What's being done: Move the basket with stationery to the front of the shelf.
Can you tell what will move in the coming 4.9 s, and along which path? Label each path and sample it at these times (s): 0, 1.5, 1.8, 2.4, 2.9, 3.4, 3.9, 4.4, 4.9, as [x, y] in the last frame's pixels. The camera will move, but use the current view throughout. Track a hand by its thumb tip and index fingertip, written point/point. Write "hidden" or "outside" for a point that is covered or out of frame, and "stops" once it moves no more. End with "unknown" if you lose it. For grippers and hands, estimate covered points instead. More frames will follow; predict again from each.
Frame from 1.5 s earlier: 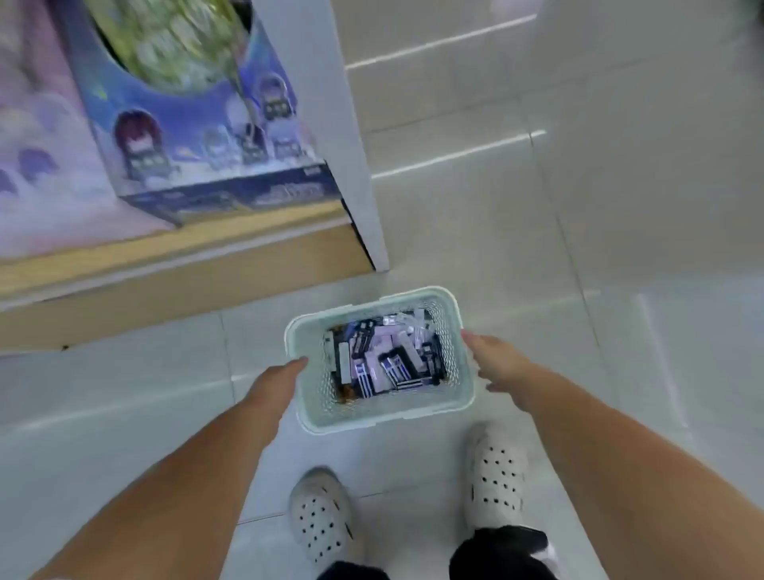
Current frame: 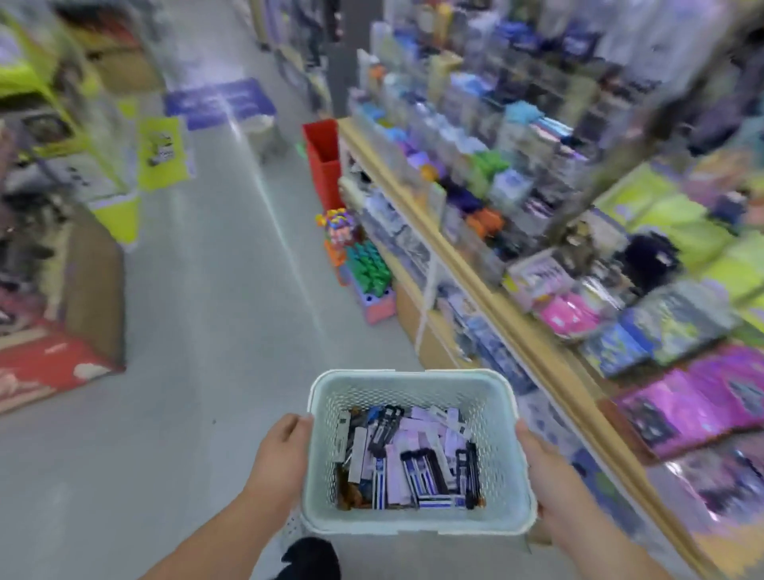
pale green plastic basket: [418, 452] [181, 138] [162, 100] [188, 59] [211, 41] [235, 18] [270, 10] [289, 30] [303, 85]
left hand: [306, 417]/[321, 427] [117, 135]/[127, 141] [106, 94]/[110, 99] [146, 52]/[150, 57] [178, 36]/[182, 39] [212, 10]/[213, 12] outside/[252, 1] [284, 16]/[282, 21] [304, 73]/[301, 77]
right hand: [509, 417]/[492, 428] [218, 107]/[219, 122] [200, 78]/[198, 90] [216, 42]/[212, 50] [234, 26]/[231, 33] [257, 10]/[255, 17] [289, 4]/[286, 10] [301, 29]/[298, 35] [317, 81]/[311, 90]

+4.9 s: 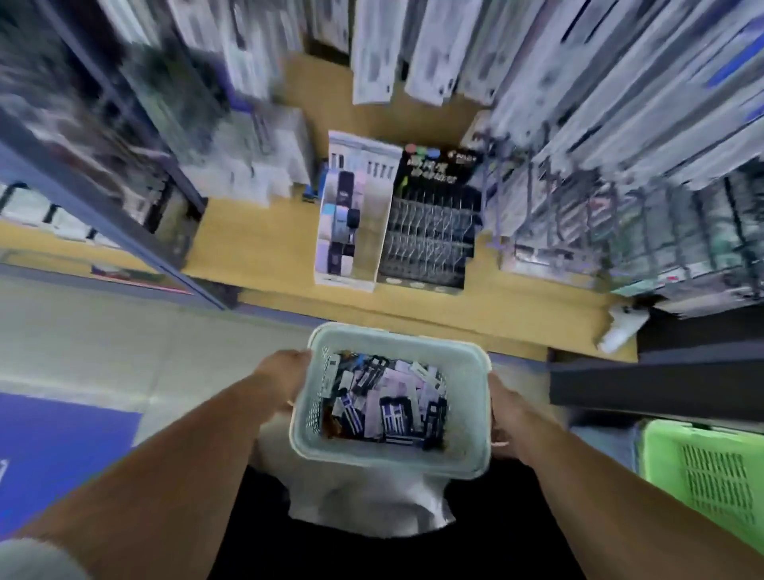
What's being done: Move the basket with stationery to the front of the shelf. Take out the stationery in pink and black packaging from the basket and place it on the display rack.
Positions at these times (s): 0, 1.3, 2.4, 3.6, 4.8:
pale green plastic basket: [392, 401] [380, 380] stops
left hand: [309, 352]/[314, 372] [400, 389]/[373, 383] [410, 379]/[390, 364] [417, 384]/[403, 377] [425, 391]/[417, 378]
right hand: [484, 363]/[469, 401] [450, 373]/[437, 383] stops

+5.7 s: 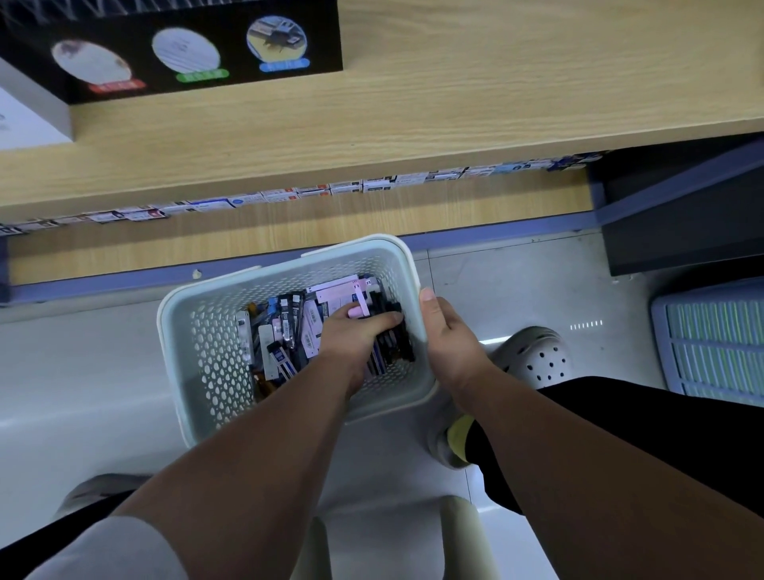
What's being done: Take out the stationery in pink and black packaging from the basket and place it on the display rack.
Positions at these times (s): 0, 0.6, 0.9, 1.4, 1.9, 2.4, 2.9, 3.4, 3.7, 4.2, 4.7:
bunch of pink and black lead cases: [374, 332] [324, 323] [255, 346] [167, 379] [169, 371] outside hidden hidden hidden hidden hidden
pink lead case: hidden hidden hidden hidden [329, 316] [209, 325] hidden hidden hidden outside hidden
pink lead case: hidden [345, 280] [285, 295] [185, 316] [190, 308] hidden hidden hidden hidden hidden hidden
left hand: [406, 320]/[389, 312] [350, 316]/[338, 303] [288, 337]/[269, 312] [194, 364]/[191, 346] [202, 364]/[200, 335] unknown
right hand: [429, 288]/[410, 302] [423, 286]/[417, 311] [375, 268]/[382, 275] [352, 321]/[353, 296] [337, 318]/[331, 306] [177, 302]/[162, 271] unknown

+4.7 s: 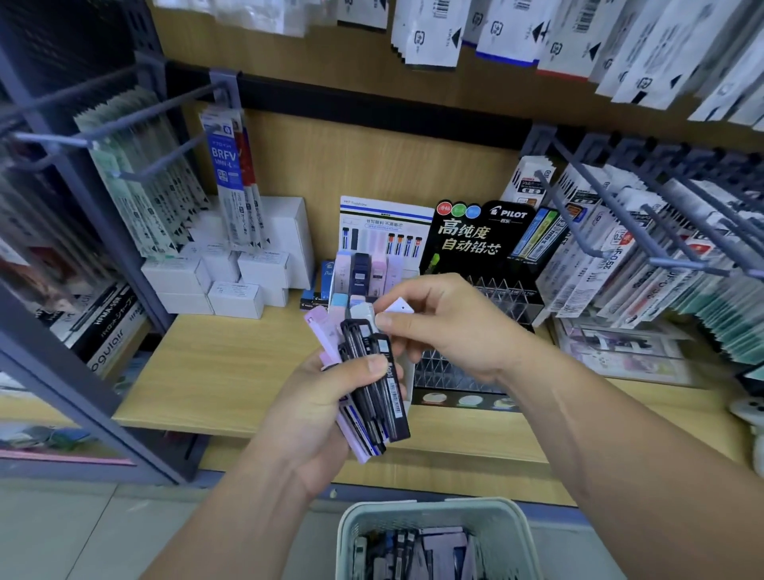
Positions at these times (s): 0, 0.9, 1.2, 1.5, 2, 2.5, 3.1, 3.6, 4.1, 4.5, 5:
bunch of pink and black lead cases: [363, 383] [349, 372] [341, 368] [343, 368] [344, 368] [340, 372] [343, 371] [358, 390] [349, 391] [339, 386] [330, 378]
pink lead case: [395, 313] [415, 298] [414, 261] [395, 267] [394, 273] [414, 265] [410, 281] stops
black lead case with blue and white stripes: hidden hidden hidden hidden hidden hidden hidden [397, 401] [407, 377] [424, 329] [406, 308]
left hand: [395, 377]/[396, 354] [373, 353]/[366, 338] [363, 344]/[356, 337] [367, 342]/[359, 335] [367, 343]/[360, 335] [367, 346]/[357, 336] [373, 349]/[360, 341] [389, 366]/[390, 355] [389, 363]/[387, 364] [370, 350]/[365, 353] [355, 341]/[353, 342]
right hand: [378, 322]/[374, 320] [420, 301]/[416, 261] [423, 254]/[418, 229] [406, 262]/[406, 244] [400, 268]/[398, 252] [423, 254]/[422, 247] [432, 269]/[422, 261] [381, 387]/[374, 346] [404, 359]/[405, 343] [435, 335]/[442, 324] [426, 302]/[421, 295]

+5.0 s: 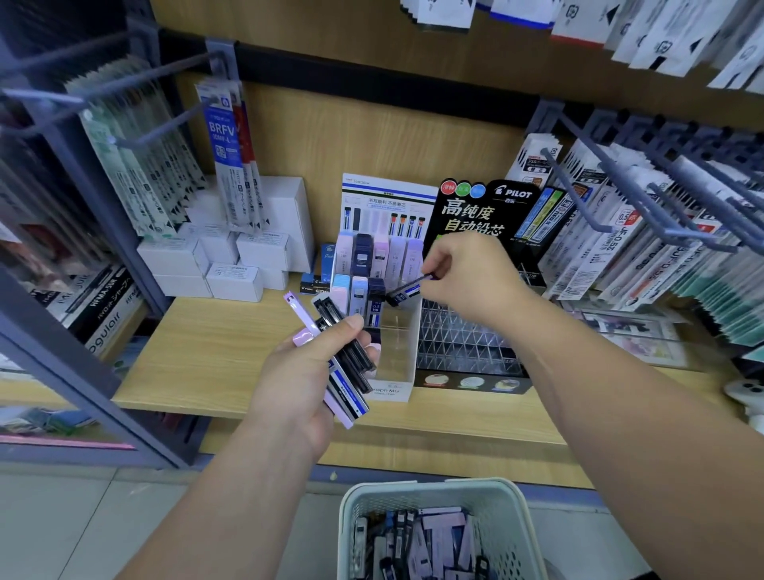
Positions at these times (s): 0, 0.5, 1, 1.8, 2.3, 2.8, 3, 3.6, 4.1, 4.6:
bunch of pink and black lead cases: [335, 358] [345, 357] [337, 361] [342, 357] [341, 358] [366, 366] [367, 365] [350, 368] [329, 362] [336, 363]
black lead case with blue and white stripes: [411, 288] [399, 343] [413, 318] [398, 299] [392, 306] [397, 298] stops
black lead case with blue and white stripes: hidden hidden hidden hidden hidden [389, 351] [405, 342] [410, 288] [393, 300] [395, 309]
black lead case with blue and white stripes: hidden hidden hidden hidden hidden hidden hidden [398, 354] [400, 372] [400, 372]
black lead case with blue and white stripes: hidden hidden hidden hidden hidden hidden hidden [363, 369] [342, 361] [350, 364]
left hand: [361, 320]/[358, 322] [385, 323]/[374, 315] [368, 326]/[362, 328] [377, 323]/[368, 325] [376, 324]/[366, 326] [407, 345]/[393, 334] [406, 340]/[395, 331] [380, 346]/[368, 339] [355, 336]/[345, 333] [364, 336]/[354, 332]
right hand: [430, 284]/[426, 277] [399, 376]/[376, 299] [442, 284]/[419, 273] [400, 277]/[396, 276] [396, 290]/[395, 285] [378, 320]/[383, 335] [405, 309]/[390, 310] [417, 269]/[415, 258] [390, 287]/[394, 279] [408, 349]/[431, 356]

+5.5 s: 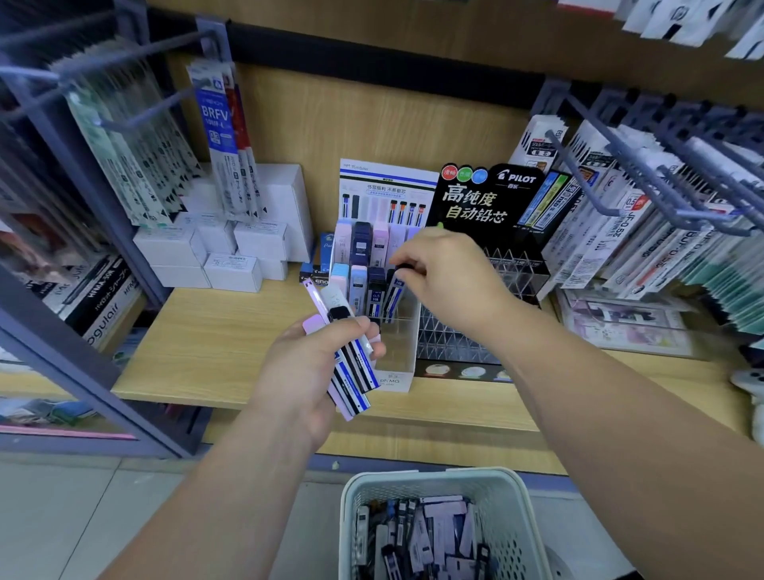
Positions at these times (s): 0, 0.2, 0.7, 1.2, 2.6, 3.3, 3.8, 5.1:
black lead case with blue and white stripes: [357, 353] [357, 350] [359, 347] [358, 346] [415, 286] [394, 296] [390, 291] hidden
black lead case with blue and white stripes: hidden hidden hidden hidden [349, 384] [353, 383] [346, 363] [398, 284]
left hand: [368, 323]/[364, 317] [368, 319]/[365, 314] [369, 311]/[362, 309] [367, 311]/[360, 308] [359, 314]/[355, 314] [363, 315]/[360, 314] [342, 304]/[345, 300] [355, 309]/[354, 306]
right hand: [401, 271]/[392, 262] [394, 272]/[391, 264] [394, 273]/[390, 267] [392, 278]/[389, 270] [421, 272]/[428, 252] [398, 288]/[401, 271] [365, 329]/[395, 332] [392, 288]/[398, 254]

